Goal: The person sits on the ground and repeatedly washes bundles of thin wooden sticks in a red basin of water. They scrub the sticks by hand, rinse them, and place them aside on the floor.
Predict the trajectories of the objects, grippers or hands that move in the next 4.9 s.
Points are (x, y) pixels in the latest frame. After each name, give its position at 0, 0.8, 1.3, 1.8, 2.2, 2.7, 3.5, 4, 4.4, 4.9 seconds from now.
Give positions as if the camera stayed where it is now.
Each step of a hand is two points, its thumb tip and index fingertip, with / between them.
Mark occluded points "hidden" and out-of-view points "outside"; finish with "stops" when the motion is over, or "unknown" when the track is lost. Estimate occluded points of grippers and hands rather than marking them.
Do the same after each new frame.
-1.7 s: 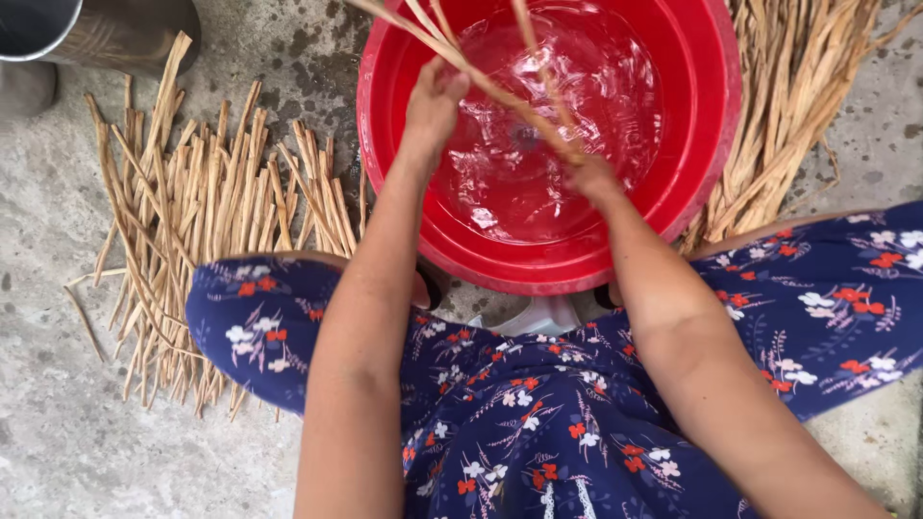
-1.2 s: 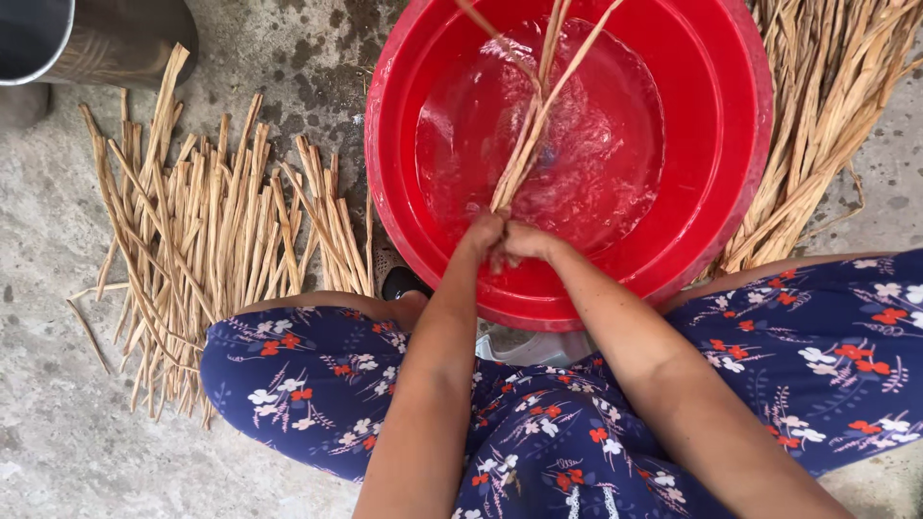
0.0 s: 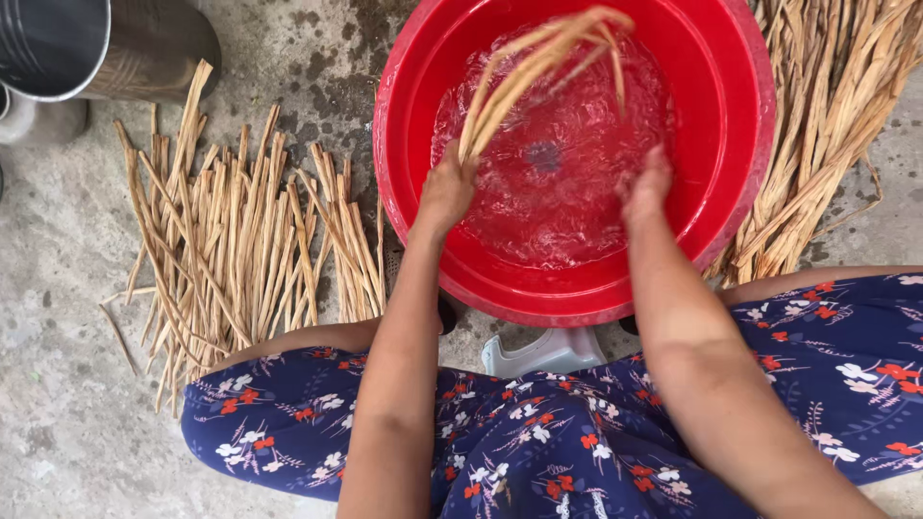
bundle of thin tan sticks: (534, 61) (495, 60) (592, 99) (853, 86) (819, 104) hidden hidden hidden hidden hidden
bundle of thin tan sticks: hidden hidden hidden hidden hidden hidden (289, 180) (389, 101) (523, 89) (537, 90)
left hand: (474, 159)/(466, 151) (536, 163)/(552, 178) (494, 9)/(505, 9) unknown
right hand: (655, 145)/(642, 150) (522, 197)/(538, 161) (678, 165)/(667, 127) (797, 154)/(821, 132) (793, 187)/(816, 171) (743, 91)/(751, 64) (585, 139)/(573, 126) (472, 187)/(510, 94) (558, 199)/(569, 168) (545, 182)/(546, 175)

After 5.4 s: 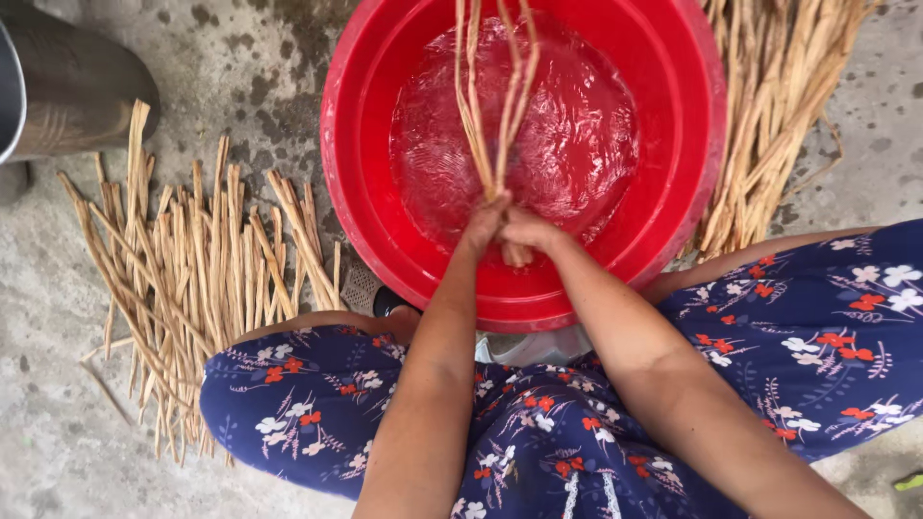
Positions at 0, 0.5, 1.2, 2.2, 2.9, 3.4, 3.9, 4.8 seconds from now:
bundle of thin tan sticks: (493, 101) (514, 85) (469, 131) (457, 100) (494, 191) (455, 120) (500, 179) (503, 188)
left hand: (512, 184)/(516, 193) (543, 214)/(545, 206) (343, 202)/(353, 203) (329, 195)/(337, 199) (418, 254)/(426, 233) (457, 226)/(447, 228) (374, 244)/(390, 225) (427, 247)/(448, 230)
right hand: (491, 220)/(486, 205) (506, 161)/(509, 161) (620, 108)/(591, 129) (590, 107)/(574, 114) (588, 124)/(572, 116) (436, 171)/(431, 159) (610, 128)/(597, 116) (599, 127)/(582, 130)

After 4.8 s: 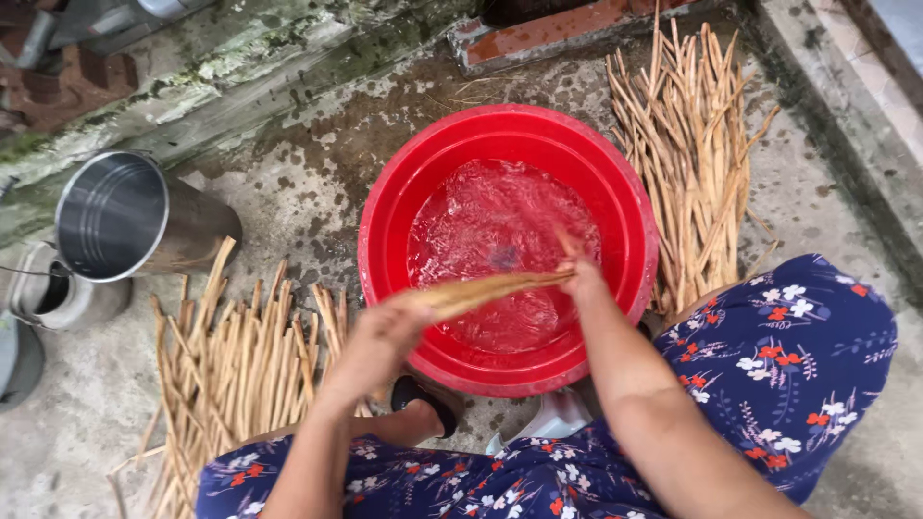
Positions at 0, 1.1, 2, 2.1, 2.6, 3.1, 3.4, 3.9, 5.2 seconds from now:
bundle of thin tan sticks: (498, 287) (490, 265) (511, 256) (546, 283) (461, 234) (537, 294) (482, 251) (530, 300) (501, 200)
left hand: (428, 310)/(446, 302) (418, 284)/(429, 275) (524, 338)/(520, 325) (518, 329)/(520, 314) (443, 292)/(449, 291) (480, 337)/(487, 321) (438, 293)/(443, 289) (495, 341)/(497, 331) (453, 297)/(444, 295)
right hand: (578, 245)/(566, 249) (578, 236)/(562, 246) (512, 260)/(510, 257) (542, 241)/(537, 242) (490, 246)/(477, 266) (577, 243)/(580, 241) (527, 235)/(516, 260) (544, 242)/(538, 233) (534, 257)/(537, 257)

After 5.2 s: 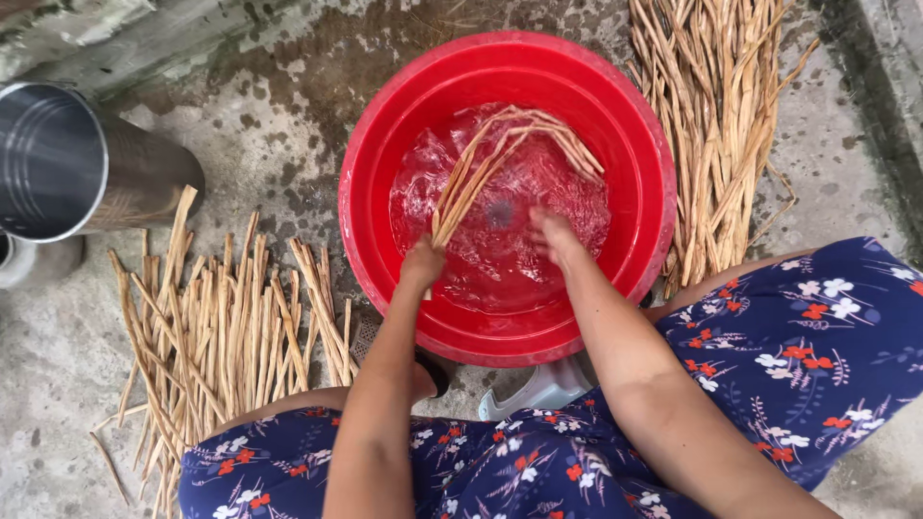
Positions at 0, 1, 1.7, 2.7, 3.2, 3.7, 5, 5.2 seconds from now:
bundle of thin tan sticks: (493, 137) (483, 124) (532, 202) (537, 141) (574, 157) (597, 104) (440, 161) (450, 178)
left hand: (441, 244)/(431, 242) (486, 242)/(490, 255) (462, 276)/(452, 268) (499, 269)/(495, 265) (478, 296)/(482, 295) (467, 238)/(447, 212) (452, 189)/(467, 180) (464, 200)/(476, 203)
right hand: (529, 202)/(531, 201) (512, 226)/(524, 231) (562, 142)/(548, 147) (541, 69)/(528, 84) outside outside outside (424, 139)/(440, 84)

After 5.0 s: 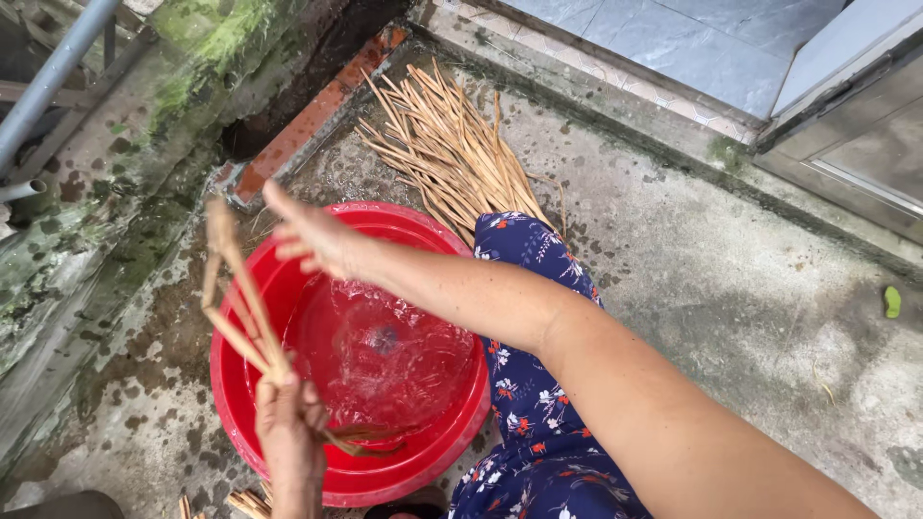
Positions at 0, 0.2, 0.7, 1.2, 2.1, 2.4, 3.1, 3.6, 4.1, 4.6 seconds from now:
bundle of thin tan sticks: (271, 360) (297, 361) (306, 363) (357, 323) (382, 306) (282, 343) (305, 324) (261, 352) (311, 342) (297, 321)
left hand: (296, 372)/(306, 357) (317, 370)/(330, 365) (325, 399)/(341, 391) (367, 362)/(382, 367) (378, 357)/(392, 356) (302, 356)/(303, 333) (329, 353)/(344, 339) (272, 355)/(282, 331) (279, 351)/(259, 325) (323, 347)/(370, 360)
right hand: (262, 195)/(257, 219) (254, 351)/(248, 302) (329, 187)/(328, 191) (319, 243)/(313, 253) (333, 209)/(322, 220) (303, 248)/(298, 253) (277, 294)/(266, 296) (282, 270)/(263, 288) (283, 314)/(277, 323) (290, 327)/(282, 333)

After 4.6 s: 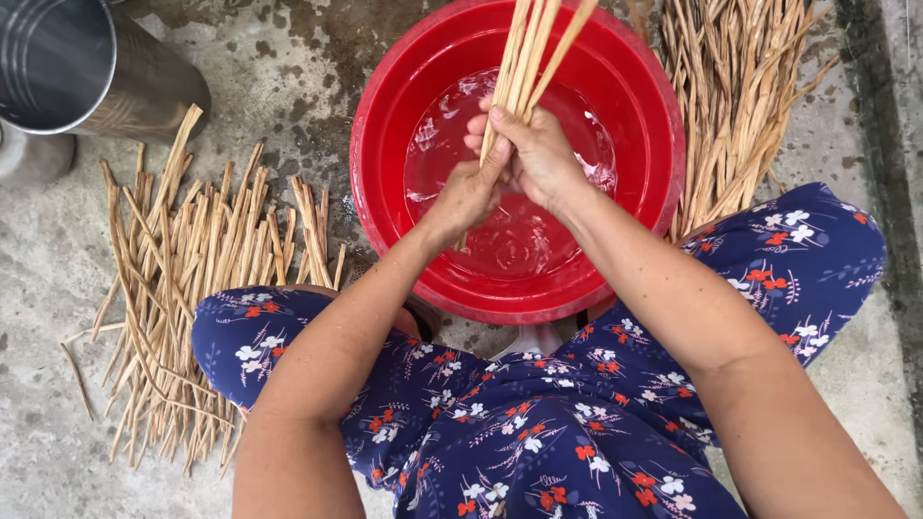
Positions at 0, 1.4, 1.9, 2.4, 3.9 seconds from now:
bundle of thin tan sticks: (509, 101) (499, 125) (502, 133) (504, 134) (486, 169)
left hand: (506, 145)/(518, 193) (503, 170)/(505, 167) (493, 148)/(502, 150) (506, 161)/(518, 161) (522, 266)/(514, 269)
right hand: (505, 100)/(490, 99) (489, 107)/(479, 94) (509, 101)/(505, 94) (521, 88)/(516, 106) (500, 226)/(513, 210)

